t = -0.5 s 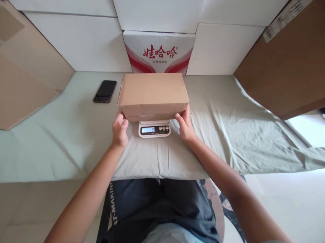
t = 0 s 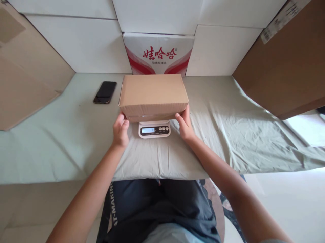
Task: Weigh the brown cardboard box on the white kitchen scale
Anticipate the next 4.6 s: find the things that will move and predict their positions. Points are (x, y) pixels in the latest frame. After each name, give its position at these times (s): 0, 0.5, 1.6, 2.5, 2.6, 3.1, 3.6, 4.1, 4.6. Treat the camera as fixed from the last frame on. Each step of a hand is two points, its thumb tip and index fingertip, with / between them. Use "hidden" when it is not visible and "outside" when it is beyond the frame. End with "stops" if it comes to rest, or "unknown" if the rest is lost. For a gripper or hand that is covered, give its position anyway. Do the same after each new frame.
left hand: (128, 119)/(130, 107) (123, 118)/(127, 105) (110, 109)/(114, 97) (115, 111)/(119, 98) (114, 111)/(119, 98) (112, 110)/(118, 98) (111, 111)/(118, 97) (111, 110)/(119, 97) (112, 113)/(129, 100)
right hand: (175, 114)/(179, 94) (180, 113)/(185, 93) (190, 105)/(191, 94) (191, 103)/(189, 93) (192, 103)/(189, 93) (191, 103)/(188, 95) (190, 103)/(186, 96) (191, 103)/(187, 94) (189, 105)/(183, 93)

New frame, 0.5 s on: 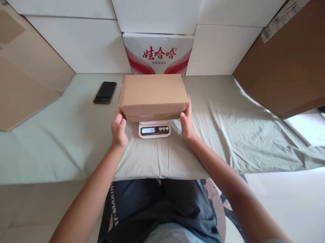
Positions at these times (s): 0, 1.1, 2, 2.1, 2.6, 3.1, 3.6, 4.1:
left hand: (124, 118)/(127, 105) (110, 110)/(114, 97) (115, 111)/(119, 98) (114, 111)/(119, 98) (112, 111)/(119, 98) (111, 111)/(118, 97) (111, 110)/(119, 97) (113, 113)/(129, 100)
right hand: (180, 113)/(185, 93) (190, 105)/(191, 94) (191, 103)/(189, 93) (192, 103)/(189, 93) (191, 103)/(188, 94) (190, 103)/(186, 96) (191, 103)/(187, 94) (189, 105)/(183, 93)

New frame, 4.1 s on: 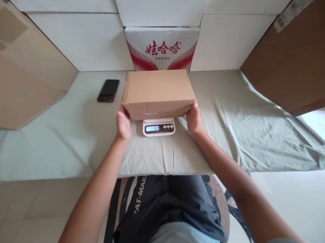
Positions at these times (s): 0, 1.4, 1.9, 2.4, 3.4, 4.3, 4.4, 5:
brown cardboard box: (159, 95) (156, 74) (157, 76) (156, 77) (156, 63) (159, 92) stops
left hand: (116, 110)/(132, 97) (125, 78)/(139, 76) (126, 78)/(140, 77) (120, 81)/(131, 77) (111, 72)/(134, 71) (118, 114)/(136, 103) stops

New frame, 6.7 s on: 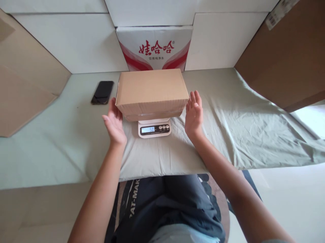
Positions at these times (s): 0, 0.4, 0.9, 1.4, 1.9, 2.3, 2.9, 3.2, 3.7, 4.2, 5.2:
brown cardboard box: (152, 95) (152, 95) (152, 95) (152, 95) (152, 95) (152, 95) (153, 94) (152, 94) (155, 69) (153, 76) (152, 78)
left hand: (98, 116)/(115, 97) (97, 115)/(118, 98) (103, 114)/(123, 100) (104, 114)/(123, 101) (105, 114)/(123, 100) (106, 113)/(125, 101) (109, 114)/(128, 102) (112, 115)/(129, 103) (111, 77)/(134, 79) (117, 82)/(134, 78) (117, 81)/(129, 79)
right hand: (194, 102)/(193, 89) (195, 102)/(192, 89) (193, 101)/(189, 89) (192, 102)/(186, 90) (190, 103)/(186, 90) (188, 103)/(184, 90) (184, 104)/(177, 92) (183, 106)/(176, 92) (189, 71)/(177, 67) (173, 79)/(171, 72) (171, 83)/(173, 75)

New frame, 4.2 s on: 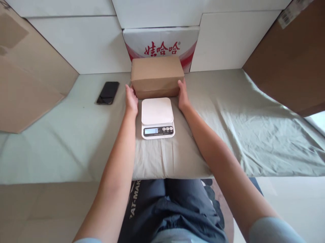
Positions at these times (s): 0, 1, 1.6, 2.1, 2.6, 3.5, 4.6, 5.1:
brown cardboard box: (157, 78) (156, 79) (156, 80) (158, 73) (157, 89) (158, 95) stops
left hand: (122, 84)/(138, 79) (122, 82)/(134, 80) (123, 83)/(138, 83) (124, 76)/(138, 77) (113, 115)/(135, 104) (117, 120)/(136, 105) (118, 119)/(133, 103) (111, 118)/(121, 101)
right hand: (178, 80)/(175, 73) (175, 85)/(177, 76) (173, 84)/(171, 80) (176, 77)/(174, 74) (183, 108)/(182, 90) (182, 111)/(180, 98) (180, 111)/(179, 96) (186, 109)/(186, 93)

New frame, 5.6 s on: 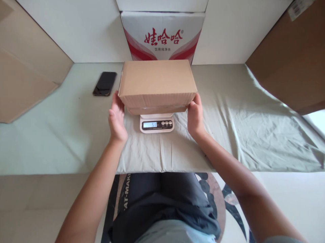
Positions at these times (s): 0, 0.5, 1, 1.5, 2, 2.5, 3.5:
left hand: (108, 110)/(120, 90) (110, 109)/(122, 90) (112, 108)/(125, 92) (114, 107)/(129, 95) (115, 109)/(129, 95) (114, 109)/(128, 94) (119, 108)/(135, 97)
right hand: (188, 102)/(186, 89) (188, 100)/(185, 90) (189, 96)/(186, 85) (192, 99)/(185, 87) (195, 100)/(189, 83) (196, 99)/(190, 83) (192, 98)/(182, 84)

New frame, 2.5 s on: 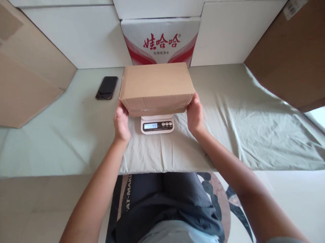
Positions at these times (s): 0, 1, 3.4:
brown cardboard box: (157, 90) (157, 91) (154, 72)
left hand: (116, 112)/(129, 96) (120, 111)/(136, 99) (120, 73)/(132, 72)
right hand: (194, 99)/(188, 84) (190, 99)/(181, 85) unknown

